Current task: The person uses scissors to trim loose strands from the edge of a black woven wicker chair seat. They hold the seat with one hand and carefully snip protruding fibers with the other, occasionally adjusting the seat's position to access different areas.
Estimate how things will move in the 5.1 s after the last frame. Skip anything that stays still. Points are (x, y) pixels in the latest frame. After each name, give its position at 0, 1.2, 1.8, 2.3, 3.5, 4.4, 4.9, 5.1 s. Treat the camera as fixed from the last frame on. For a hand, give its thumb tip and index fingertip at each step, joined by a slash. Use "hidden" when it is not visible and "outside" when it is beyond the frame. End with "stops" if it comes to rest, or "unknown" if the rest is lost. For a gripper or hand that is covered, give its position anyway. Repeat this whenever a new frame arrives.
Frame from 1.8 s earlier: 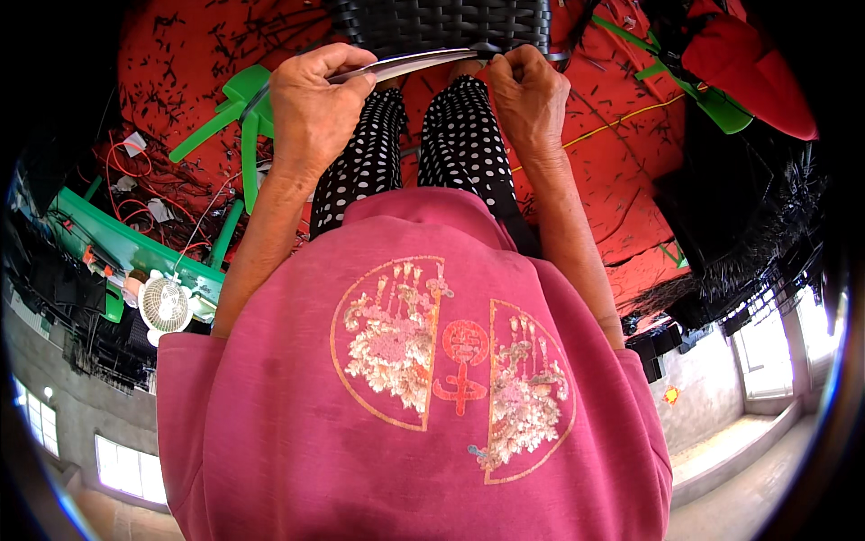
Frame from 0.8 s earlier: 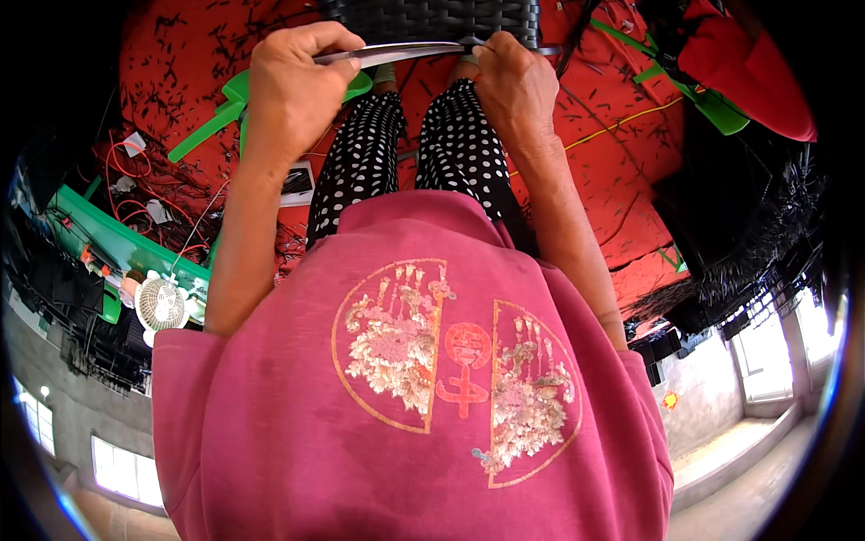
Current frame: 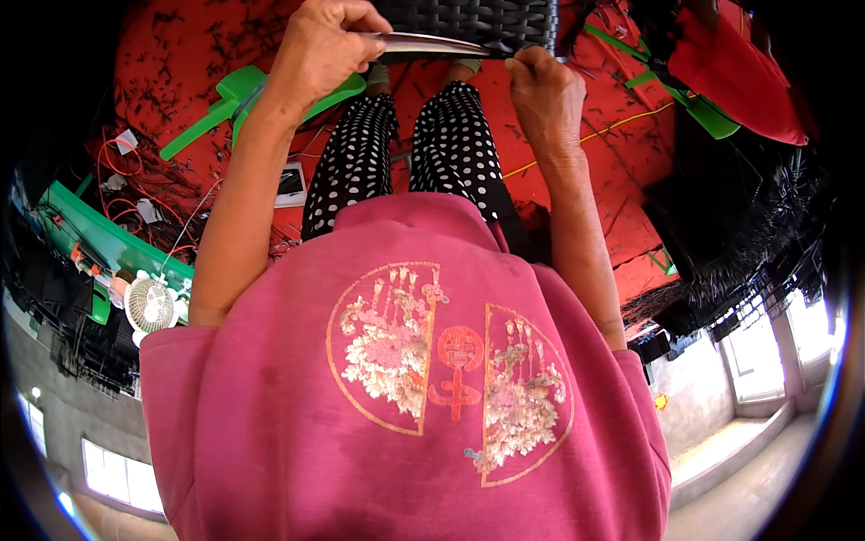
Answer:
curved metal weaving blade: (408, 42) (410, 60) (410, 60) (406, 57) (399, 48) (389, 46) stops
black woven wicker chair: (462, 19) (462, 19) (462, 19) (462, 19) (462, 19) (462, 19) (462, 19) (440, 18)
long black wicker strand: (499, 50) (525, 49) (499, 40) (489, 42) (481, 41) (474, 43) (505, 70) (505, 70)
left hand: (381, 41)/(388, 37) (389, 69)/(391, 58) (390, 66)/(395, 59) (387, 64)/(391, 57) (378, 50)/(383, 46) (370, 49)/(372, 42) (373, 49)/(378, 43) (374, 54)/(380, 49)
right hand: (509, 56)/(518, 61) (538, 58)/(542, 64) (512, 62)/(514, 73) (500, 54)/(512, 60) (493, 50)/(512, 56) (492, 50)/(501, 53) (565, 16)/(563, 12) (513, 14)/outside

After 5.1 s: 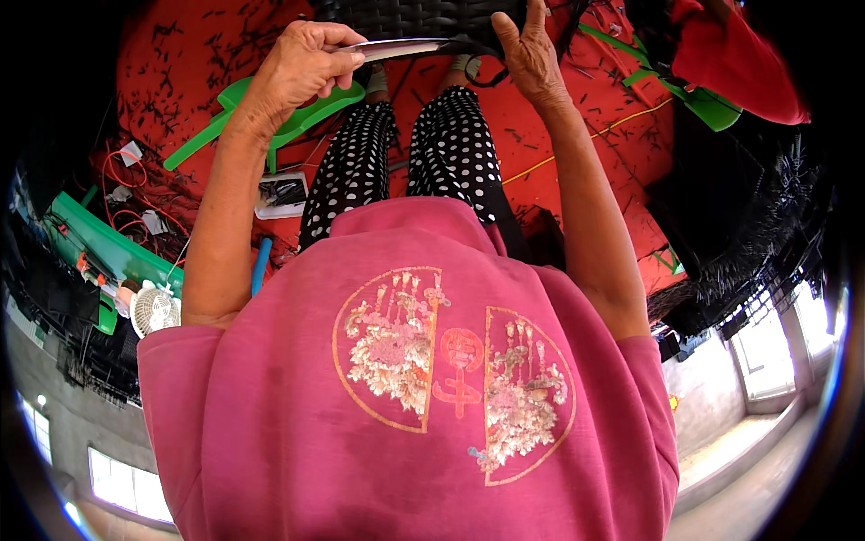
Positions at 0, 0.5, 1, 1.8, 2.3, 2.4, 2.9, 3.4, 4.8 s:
curved metal weaving blade: (376, 50) (192, 92) (434, 23) (334, 60) (306, 76) (311, 75) (346, 53) (344, 45) (326, 54)
black woven wicker chair: (422, 18) (423, 26) (401, 11) (401, 19) (402, 19) (411, 19) (415, 8) stops
long black wicker strand: (484, 54) (484, 54) (484, 54) (484, 54) (484, 54) (484, 54) (476, 60) (478, 54) (448, 46)
left hand: (363, 59)/(369, 53) (206, 125)/(207, 114) (438, 47)/(417, 47) (324, 104)/(301, 115) (304, 119)/(285, 137) (309, 110)/(293, 126) (336, 95)/(329, 94) (349, 77)/(334, 76) (332, 105)/(334, 101)
right hand: (497, 11)/outside (505, 10)/outside (498, 7)/outside (471, 14)/outside (476, 11)/outside (499, 13)/outside (480, 62)/(476, 65) (482, 53)/(488, 61) (465, 49)/(477, 52)

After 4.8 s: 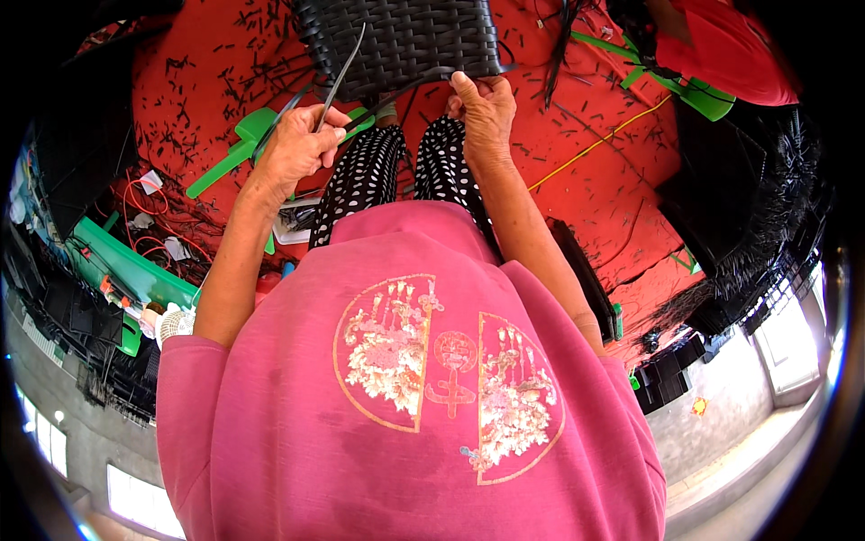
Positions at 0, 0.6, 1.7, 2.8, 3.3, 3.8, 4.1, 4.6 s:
curved metal weaving blade: (335, 85) (325, 85) (328, 93) (374, 54) (444, 61) (373, 65) (241, 133) (217, 148)
black woven wicker chair: (399, 41) (399, 41) outside outside outside outside outside outside
long black wicker strand: (435, 73) (423, 76) (499, 67) (514, 68) (522, 65) (514, 65) (516, 70) (550, 69)
left hand: (344, 130)/(346, 126) (331, 135)/(337, 132) (337, 134)/(331, 139) (381, 90)/(380, 80) (437, 94)/(420, 91) (380, 102)/(368, 112) (259, 166)/(247, 178) (230, 158)/(229, 148)
right hand: (457, 71)/(470, 73) (535, 70)/(535, 80) (482, 52)/(447, 52) (487, 52)/(457, 48) (499, 54)/(458, 58) (492, 48)/(457, 63) (492, 53)/(462, 61) (535, 54)/(504, 51)

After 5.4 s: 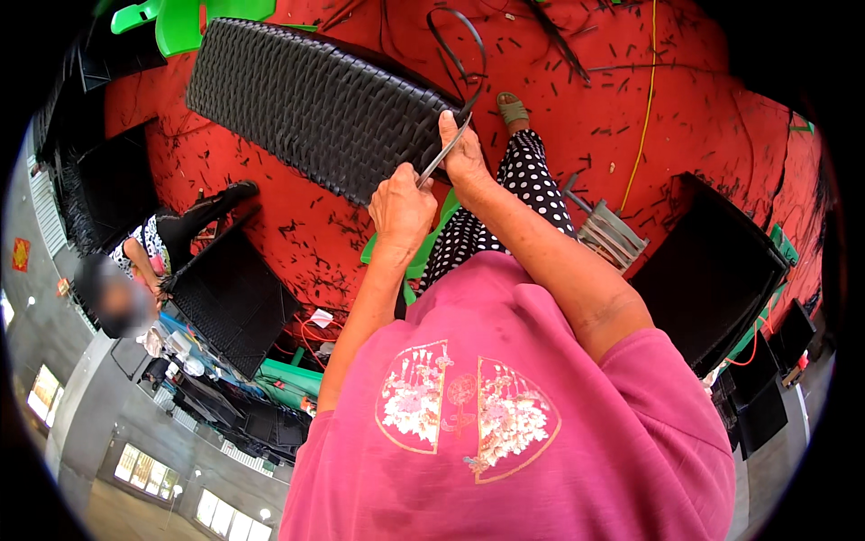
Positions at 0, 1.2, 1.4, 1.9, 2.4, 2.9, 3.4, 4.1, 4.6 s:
curved metal weaving blade: (438, 158) (410, 145) (412, 144) (414, 145) (420, 151) (422, 147) (379, 212) (276, 256) (438, 144)
black woven wicker chair: (322, 108) (321, 109) (321, 109) (321, 109) (316, 109) (318, 111) (337, 97) (334, 104) (340, 93)
long black wicker strand: (473, 100) (544, 96) (540, 80) (468, 103) (468, 103) (468, 103) (468, 103) (468, 103) (471, 89)
left hand: (427, 180)/(414, 187) (417, 168)/(410, 186) (417, 166)/(410, 185) (419, 168)/(413, 186) (419, 170)/(404, 190) (420, 168)/(411, 186) (385, 227)/(376, 244) (298, 256)/(302, 249) (438, 160)/(419, 156)
right hand: (444, 116)/(434, 140) (623, 100)/(626, 91) (614, 62)/(612, 58) (451, 126)/(444, 139) (418, 117)/(446, 139) (458, 122)/(425, 130) (488, 82)/(453, 78) (474, 91)/(448, 93) (480, 95)/(472, 82)

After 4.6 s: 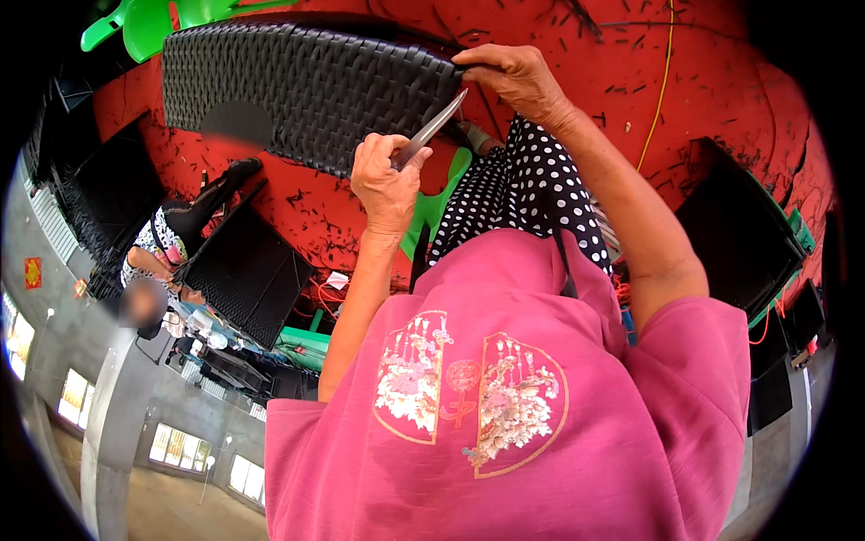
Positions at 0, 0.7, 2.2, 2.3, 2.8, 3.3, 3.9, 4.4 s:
curved metal weaving blade: (426, 133) (416, 136) (406, 136) (396, 135) (390, 126) (380, 144) (362, 160) (365, 161)
long black wicker strand: (459, 68) (456, 77) (428, 140) (425, 142) (425, 191) (423, 198) (432, 190) (432, 187)
left hand: (426, 150)/(405, 148) (424, 157)/(402, 157) (424, 173)/(410, 171) (431, 164)/(422, 157) (416, 151)/(417, 167) (410, 167)/(412, 182) stops
right hand: (469, 75)/(460, 60) (482, 75)/(479, 66) (449, 84)/(434, 87) (456, 77)/(426, 88) (459, 74)/(411, 84) (460, 76)/(415, 86) (456, 50)/(425, 74) (447, 63)/(428, 65)

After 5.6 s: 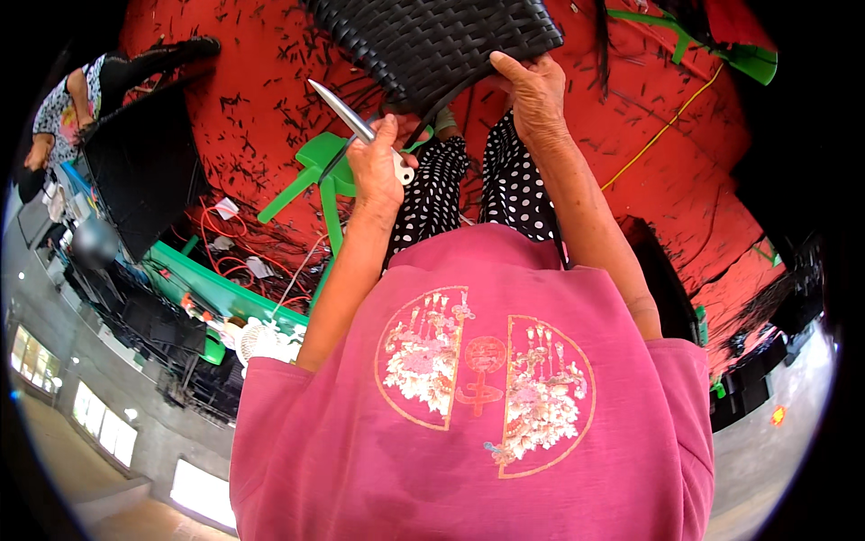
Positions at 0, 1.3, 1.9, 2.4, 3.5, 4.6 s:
curved metal weaving blade: (359, 127) (372, 113) (346, 94) (369, 85) (366, 94) (362, 202)
black woven wicker chair: (432, 43) (443, 46) (440, 41) (434, 37) (426, 10) (413, 29)
long black wicker strand: (439, 105) (459, 98) (451, 103) (454, 94) (459, 86) (431, 108)
left hand: (392, 115)/(400, 120) (388, 96)/(396, 102) (391, 73)/(379, 89) (417, 108)/(410, 113) (405, 103)/(401, 107) (384, 206)/(398, 198)
right hand: (492, 55)/(500, 38) (561, 4)/(542, 11) (572, 10)/(567, 53) (575, 15)/(557, 55) (544, 27)/(529, 24) (403, 188)/(402, 180)

